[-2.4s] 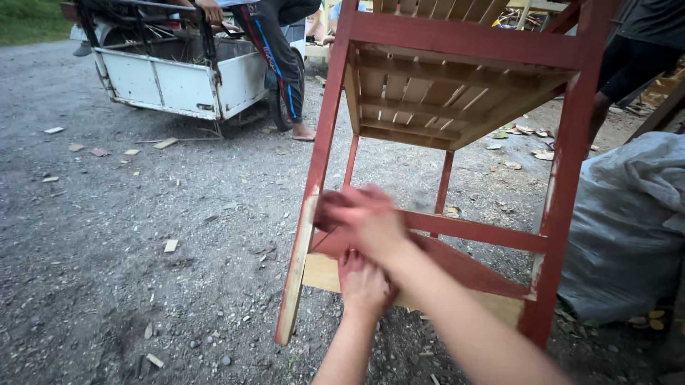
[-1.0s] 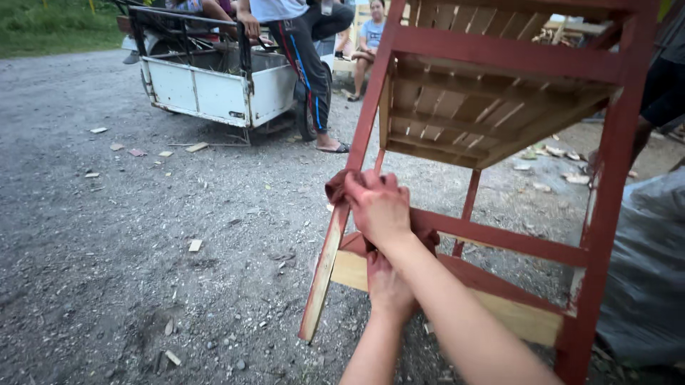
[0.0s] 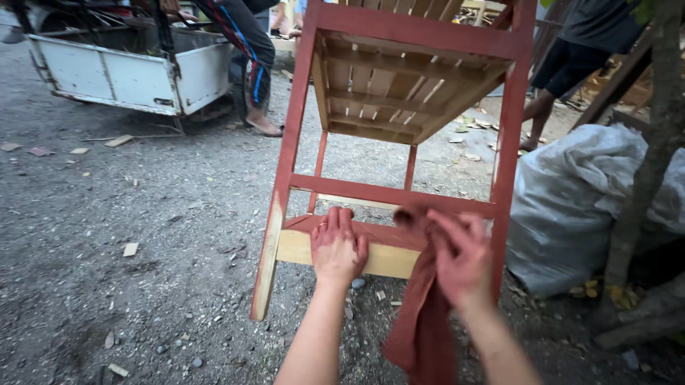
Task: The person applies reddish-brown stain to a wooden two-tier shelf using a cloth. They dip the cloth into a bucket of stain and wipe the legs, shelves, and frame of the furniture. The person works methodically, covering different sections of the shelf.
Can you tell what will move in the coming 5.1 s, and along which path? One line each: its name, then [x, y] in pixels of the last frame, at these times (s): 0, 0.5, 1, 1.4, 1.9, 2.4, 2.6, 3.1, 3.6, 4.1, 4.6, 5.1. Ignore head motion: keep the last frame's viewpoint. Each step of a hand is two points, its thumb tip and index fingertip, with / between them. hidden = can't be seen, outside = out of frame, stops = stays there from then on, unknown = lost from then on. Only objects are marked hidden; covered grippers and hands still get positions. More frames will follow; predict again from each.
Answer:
red-stained cloth: [421, 299] [394, 316] [446, 311] [455, 328] [430, 306] [343, 315] [359, 292] [369, 296] [387, 317] [303, 283] [369, 303] [317, 308]
wooden two-tier shelf: [391, 192] [385, 197] [380, 196] stops
left hand: [360, 236]/[350, 215] [354, 239]/[351, 222] [351, 239]/[348, 226] [348, 240]/[348, 231] [350, 241]/[349, 233] [348, 239]/[351, 229] [345, 237]/[350, 224] [381, 288]/[360, 244] [395, 265]/[386, 245] [291, 256]/[281, 236] [339, 270]/[332, 246] [298, 258]/[292, 252]
right hand: [432, 231]/[432, 211] [385, 264]/[390, 243] [393, 264]/[400, 257] [487, 280]/[493, 275] [479, 285]/[482, 280] [357, 263]/[357, 254] [365, 254]/[368, 247] [389, 243]/[389, 237] [421, 249]/[416, 235] stops

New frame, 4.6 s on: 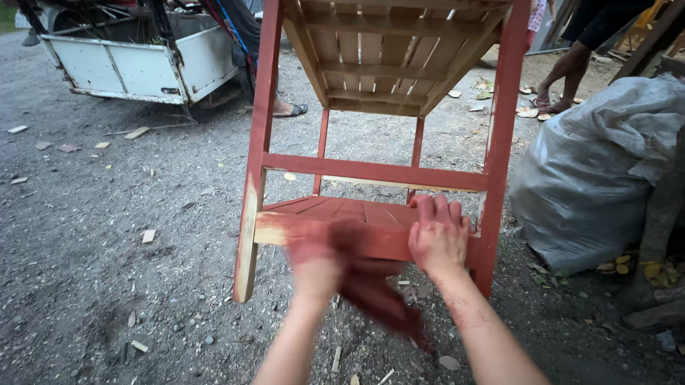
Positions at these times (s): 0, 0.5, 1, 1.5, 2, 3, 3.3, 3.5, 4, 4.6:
red-stained cloth: [367, 280] [319, 286] [343, 286] [338, 260] [228, 179] [258, 207] [263, 206] [248, 209] [238, 233] [226, 244]
left hand: [336, 248]/[328, 224] [298, 238]/[292, 232] [396, 247]/[393, 231] [322, 237]/[311, 214] [180, 66]/[157, 71] [273, 210]/[237, 196] [277, 207]/[250, 196] [272, 198]/[245, 178] [279, 203]/[253, 177] [275, 191]/[267, 186]
right hand: [419, 225]/[417, 205] [416, 223]/[414, 204] [418, 226]/[420, 205] [414, 223]/[418, 205] [416, 222]/[415, 205] [325, 228]/[325, 204] [328, 219]/[331, 194] [326, 223]/[329, 200] [326, 181]/[334, 166] [305, 194]/[334, 153]

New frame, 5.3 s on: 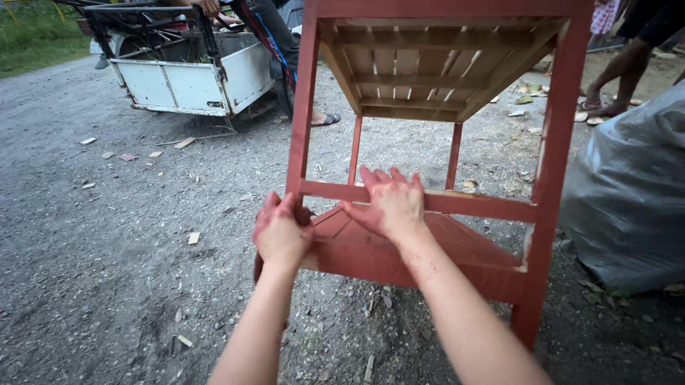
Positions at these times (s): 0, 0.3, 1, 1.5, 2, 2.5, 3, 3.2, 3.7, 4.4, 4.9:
red-stained cloth: [261, 261] [265, 255] [295, 281] [250, 268] [268, 187] [300, 258] [292, 171] [291, 231] [275, 296] [280, 294] [274, 335]
wooden two-tier shelf: [415, 197] [418, 196] [415, 196] [416, 190] [419, 191] [423, 196] [424, 192] [423, 193] [423, 186] [424, 185] [426, 181]
left hand: [305, 211]/[298, 206] [308, 207]/[300, 199] [307, 222]/[303, 210] [263, 189]/[234, 198] [236, 76]/[201, 80] [302, 239]/[283, 224] [302, 169]/[285, 163] [296, 214]/[284, 214] [283, 295]/[274, 299] [278, 278]/[267, 283] [278, 269]/[288, 267]
right hand: [342, 207]/[365, 166] [342, 208]/[363, 166] [345, 208]/[363, 169] [345, 200]/[364, 167] [346, 200]/[364, 164] [351, 205]/[367, 172] [348, 209]/[365, 168] [349, 203]/[366, 167] [350, 199]/[365, 162] [353, 200]/[367, 161] [356, 197]/[369, 158]

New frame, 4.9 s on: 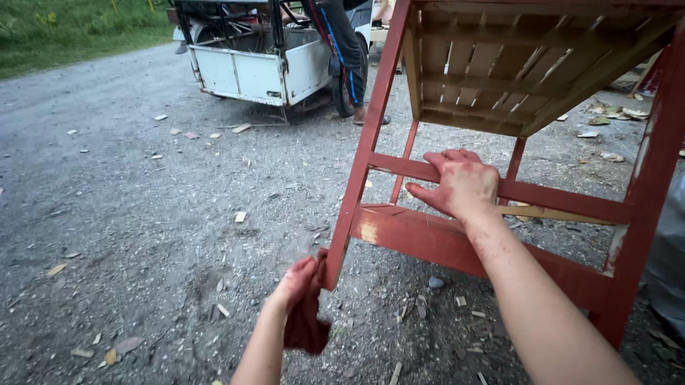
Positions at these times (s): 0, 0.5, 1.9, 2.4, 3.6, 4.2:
red-stained cloth: [307, 315] [324, 242] [292, 330] [291, 279] [289, 292] [318, 228]
wooden two-tier shelf: [487, 185] [487, 188] [476, 183] [475, 183] [469, 188] [471, 183]
left hand: [319, 253]/[328, 254] [337, 192]/[344, 198] [331, 296]/[325, 291] [337, 252]/[332, 249] [338, 251]/[327, 248] [325, 227]/[311, 229]
right hand: [409, 192]/[428, 156] [407, 196]/[423, 155] [404, 191]/[419, 160] [402, 193]/[412, 159] stops

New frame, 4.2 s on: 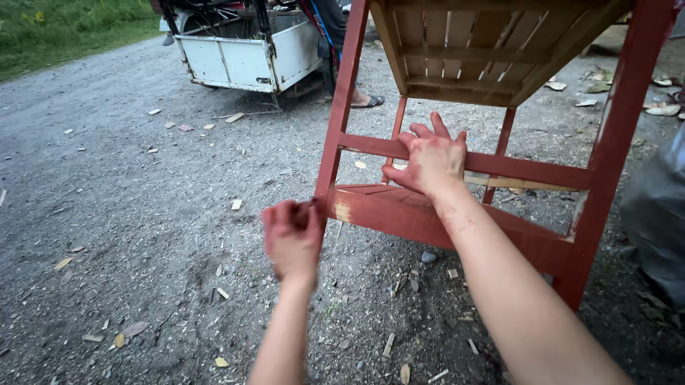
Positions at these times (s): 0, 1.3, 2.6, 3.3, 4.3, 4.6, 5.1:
red-stained cloth: [306, 214] [350, 271] [463, 288] [404, 185] [394, 233] [426, 250] [420, 251]
wooden two-tier shelf: [458, 159] [464, 167] [457, 171] [456, 184] [461, 189] stops
left hand: [312, 212]/[299, 215] [402, 239]/[393, 227] [470, 251]/[462, 232] [401, 129]/[398, 120] [408, 150]/[419, 142] [412, 153]/[420, 142] [405, 152]/[419, 146]
right hand: [386, 175]/[398, 139] [395, 183]/[403, 145] [396, 151]/[404, 142] [408, 159]/[415, 128] [387, 239]/[388, 194] [343, 225]/[351, 202] [350, 221]/[356, 213]

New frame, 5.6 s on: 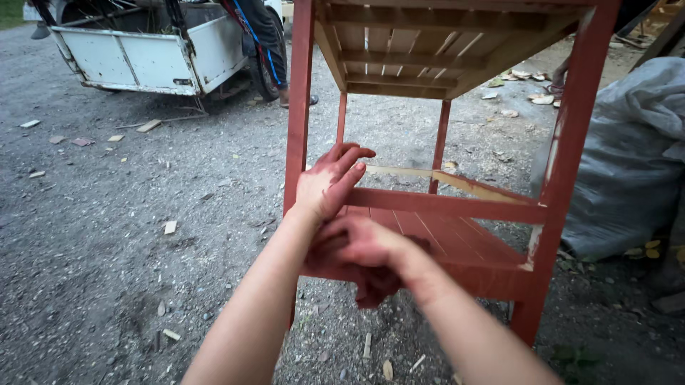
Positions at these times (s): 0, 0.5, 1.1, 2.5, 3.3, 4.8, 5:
red-stained cloth: [369, 273] [379, 258] [473, 254] [491, 236] [465, 263] [489, 266] [491, 268]
wooden two-tier shelf: [420, 201] [416, 200] [412, 192] [398, 183] [396, 189] [404, 191] [407, 193]
left hand: [364, 167]/[372, 155] [363, 166]/[364, 162] [374, 162]/[363, 156] [495, 168]/[483, 161] [493, 181]/[481, 168] [503, 187]/[489, 164] [505, 188]/[491, 164]
right hand: [332, 264]/[311, 246] [310, 235]/[315, 242] [488, 273]/[478, 246] [524, 203]/[509, 196] [508, 258]/[524, 264] [527, 224]/[589, 200] [534, 221]/[584, 185]

